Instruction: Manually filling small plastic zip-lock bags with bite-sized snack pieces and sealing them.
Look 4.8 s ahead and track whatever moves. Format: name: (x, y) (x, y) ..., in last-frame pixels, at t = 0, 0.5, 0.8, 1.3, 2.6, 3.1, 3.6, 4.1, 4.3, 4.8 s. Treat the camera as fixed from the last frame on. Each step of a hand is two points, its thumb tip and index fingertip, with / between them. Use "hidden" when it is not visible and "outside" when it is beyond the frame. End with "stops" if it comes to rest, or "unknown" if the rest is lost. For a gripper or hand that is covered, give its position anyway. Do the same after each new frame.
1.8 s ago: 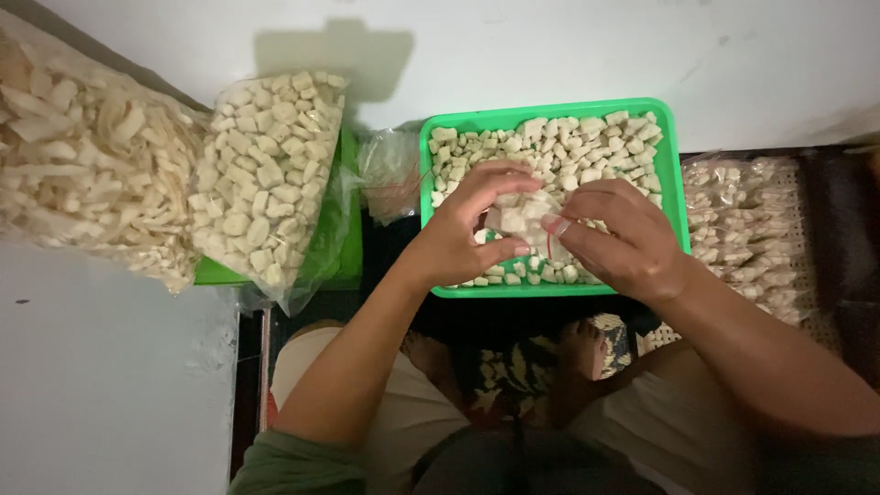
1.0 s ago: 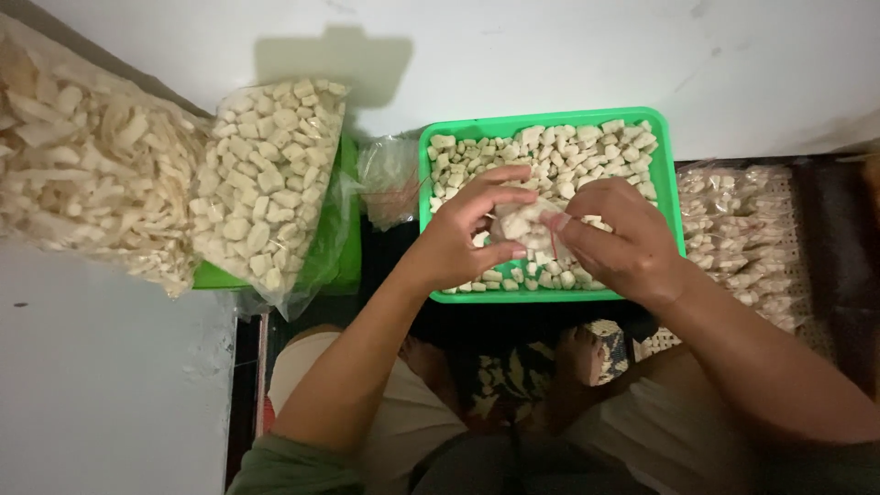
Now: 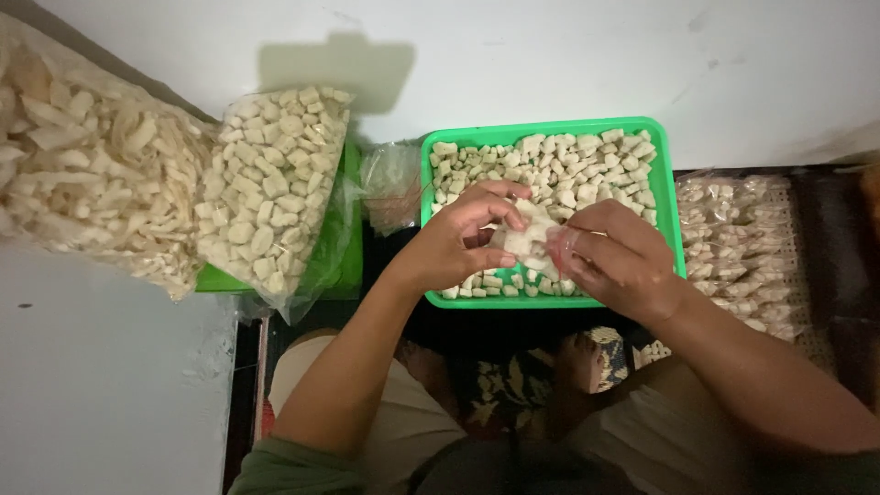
left hand: (518, 263)/(517, 229) (510, 265)/(512, 230) (507, 265)/(509, 233) (501, 270)/(503, 236) (511, 270)/(511, 236) (512, 269)/(517, 239) (510, 248)/(520, 216) (516, 274)/(519, 241) (509, 266)/(515, 228) (505, 252)/(520, 193)
right hand: (558, 247)/(561, 240) (558, 247)/(564, 250) (559, 253)/(563, 253) (542, 250)/(544, 252) (547, 259)/(550, 246) (544, 253)/(551, 248) (554, 247)/(557, 243) (548, 252)/(557, 246) (558, 249)/(548, 243) (553, 241)/(538, 238)

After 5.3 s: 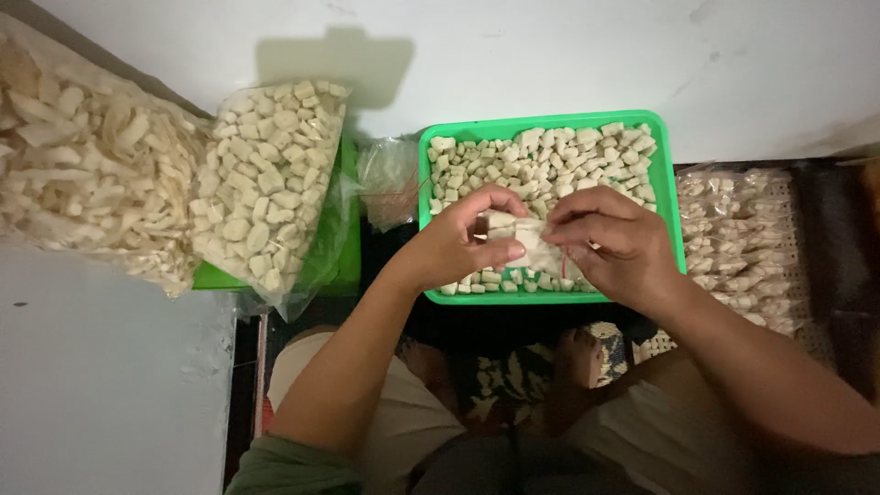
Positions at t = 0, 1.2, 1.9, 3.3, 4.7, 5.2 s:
small clear zip-lock bag with red strip, holding snacks: (527, 242) (518, 235) (510, 211) (468, 191) stops
left hand: (520, 253)/(521, 212) (520, 271)/(520, 199) (509, 242)/(502, 187) (476, 219)/(462, 165) (472, 219)/(455, 162) (471, 215)/(452, 155)
right hand: (555, 235)/(546, 237) (533, 221)/(539, 204) (565, 186)/(567, 174) (498, 286)/(493, 285) (488, 281)/(488, 284) (505, 245)/(497, 233)

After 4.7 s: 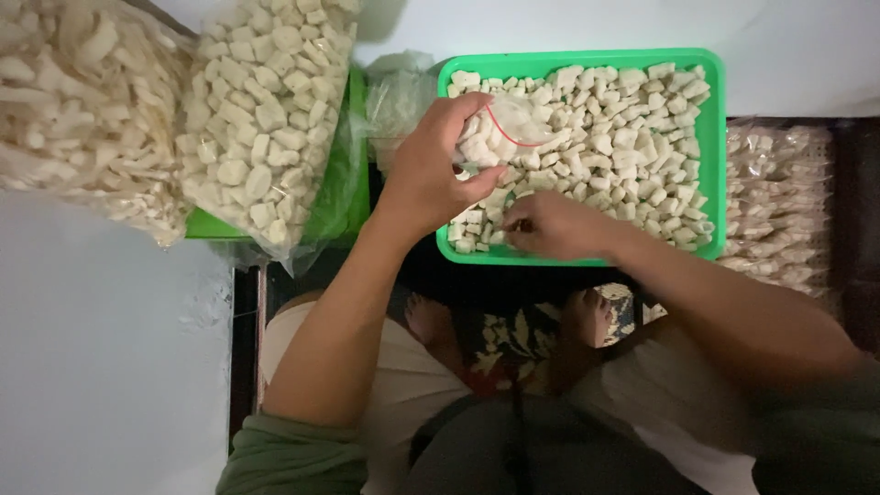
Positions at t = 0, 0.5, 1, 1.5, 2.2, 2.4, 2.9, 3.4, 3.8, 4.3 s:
pale bite-sized snack piece: hidden hidden hidden hidden hidden hidden hidden hidden (540, 180) (587, 132)
left hand: (503, 169)/(488, 100) (501, 164)/(484, 91) (503, 164)/(489, 98) (503, 169)/(488, 100) (501, 169)/(488, 102) (502, 168)/(490, 100) (502, 168)/(490, 101) (501, 167)/(486, 101) (499, 169)/(485, 94) (509, 182)/(500, 112)
right hand: (509, 238)/(508, 241) (533, 200)/(524, 185) (527, 226)/(511, 223) (490, 250)/(476, 251) (498, 252)/(489, 254) (500, 259)/(489, 256) (484, 250)/(480, 253) (496, 245)/(501, 242) (546, 186)/(543, 173) (596, 142)/(601, 122)

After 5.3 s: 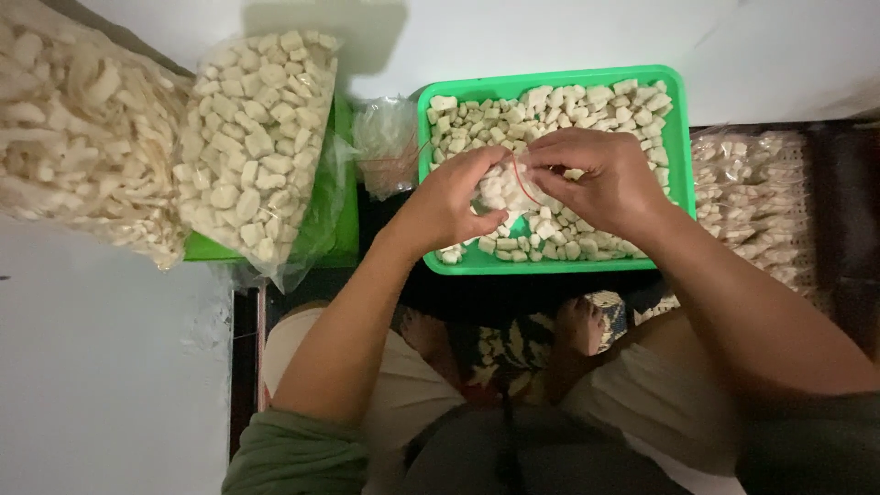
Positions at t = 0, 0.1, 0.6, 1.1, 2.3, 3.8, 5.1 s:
small clear zip-lock bag with red strip, holding snacks: (506, 186) (507, 185) (512, 181) (513, 179) (455, 108) (436, 90) (454, 98)
left hand: (506, 219)/(510, 156) (510, 219)/(513, 154) (516, 218)/(518, 148) (513, 212)/(519, 145) (464, 140)/(445, 88) (454, 123)/(434, 66) (462, 123)/(450, 72)
right hand: (533, 167)/(517, 153) (532, 164)/(519, 157) (530, 166)/(523, 158) (536, 157)/(533, 147) (568, 113)/(559, 107) (495, 121)/(496, 123) (524, 75)/(528, 60)

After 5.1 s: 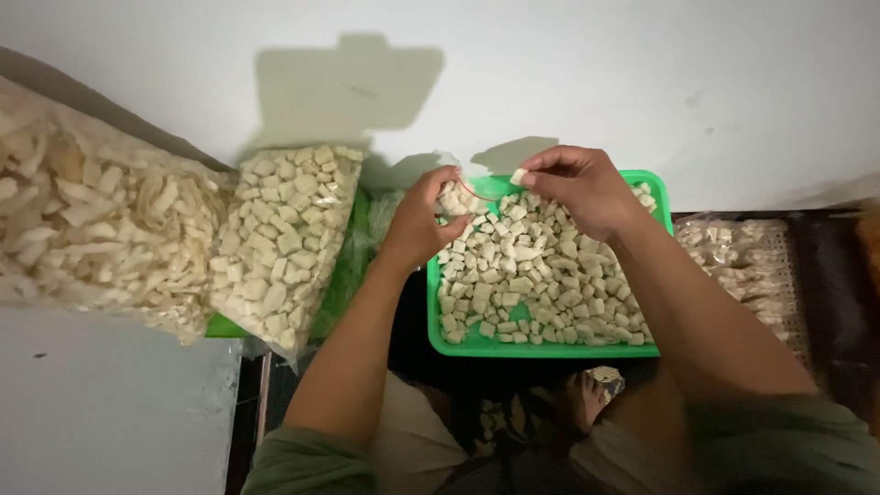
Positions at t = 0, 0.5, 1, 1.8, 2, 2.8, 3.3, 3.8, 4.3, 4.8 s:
small clear zip-lock bag with red strip, holding snacks: (462, 194) (478, 213) (481, 220) (480, 219) (478, 217) (478, 219) (438, 203) (437, 198) (442, 199) (460, 208)
pale bite-sized snack piece: (518, 176) (489, 196) hidden hidden hidden hidden hidden hidden hidden hidden
pale bite-sized snack piece: hidden hidden hidden hidden hidden hidden hidden hidden (501, 182) (484, 197)
left hand: (469, 215)/(459, 172) (481, 235)/(477, 184) (484, 247)/(484, 188) (484, 249)/(480, 187) (480, 247)/(479, 185) (481, 252)/(482, 193) (441, 233)/(438, 178) (444, 223)/(434, 170) (449, 230)/(440, 174) (461, 242)/(461, 186)
right hand: (524, 180)/(527, 168) (498, 202)/(491, 189) (496, 211)/(484, 204) (492, 207)/(486, 198) (502, 211)/(493, 204) (503, 218)/(488, 212) (511, 205)/(502, 200) (481, 213)/(476, 205) (507, 185)/(502, 173) (499, 204)/(494, 189)

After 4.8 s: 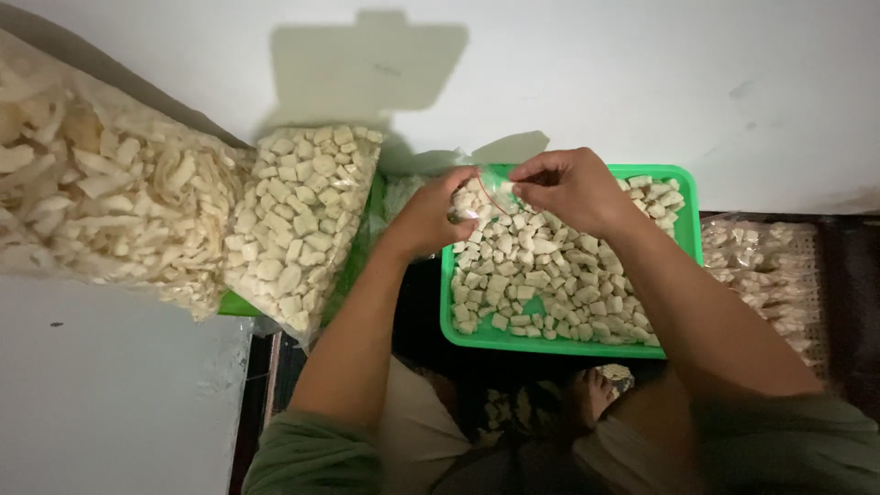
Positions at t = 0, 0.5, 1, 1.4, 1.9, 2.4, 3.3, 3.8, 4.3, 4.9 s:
small clear zip-lock bag with red strip, holding snacks: (478, 197) (485, 208) (486, 213) (486, 209) (487, 215) (483, 215) (491, 218) (488, 213) stops
left hand: (478, 232)/(481, 174) (487, 234)/(494, 180) (485, 240)/(492, 186) (486, 234)/(492, 179) (494, 248)/(492, 193) (497, 247)/(498, 193) (501, 239)/(496, 198) (492, 225)/(493, 194) stops
right hand: (520, 195)/(516, 179) (514, 217)/(501, 207) (513, 220)/(505, 209) (519, 219)/(513, 211) (509, 220)/(502, 208) (500, 219)/(498, 208) (515, 210)/(498, 212) (508, 220)/(498, 207) (500, 223)/(496, 204) (510, 211)/(500, 202)

